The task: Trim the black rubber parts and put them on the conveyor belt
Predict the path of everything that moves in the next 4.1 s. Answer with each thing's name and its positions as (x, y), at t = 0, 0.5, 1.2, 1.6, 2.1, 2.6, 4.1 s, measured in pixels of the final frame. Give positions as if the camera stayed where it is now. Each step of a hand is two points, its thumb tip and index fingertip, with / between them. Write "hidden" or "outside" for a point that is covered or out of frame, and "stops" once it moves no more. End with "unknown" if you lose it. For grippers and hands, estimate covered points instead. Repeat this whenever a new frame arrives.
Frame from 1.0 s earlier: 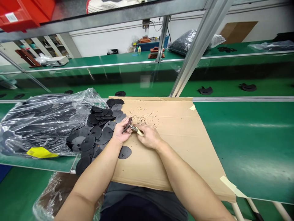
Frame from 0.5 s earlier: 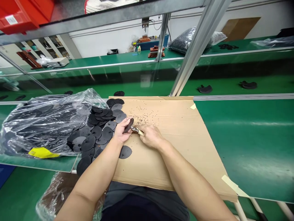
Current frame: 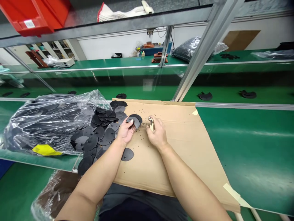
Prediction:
cutting pliers with pale yellow handles: (151, 124) (127, 151) (152, 123) (158, 123) (151, 124) (154, 123) (148, 129)
stack of black rubber parts: (134, 120) (135, 120) (135, 118) (136, 122) (130, 119) (136, 124) (139, 125)
black rubber disc: (127, 155) (124, 155) (148, 127) (151, 126) (140, 124) (142, 124) hidden
left hand: (134, 120)/(131, 117) (135, 121)/(131, 118) (135, 119)/(132, 118) (138, 122)/(137, 121) (139, 124)/(134, 115) (140, 123)/(139, 120) (138, 122)/(140, 122)
right hand: (149, 126)/(149, 116) (126, 153)/(122, 152) (145, 122)/(148, 121) (150, 121)/(154, 120) (143, 126)/(145, 122) (145, 125)/(147, 122) (142, 129)/(142, 125)

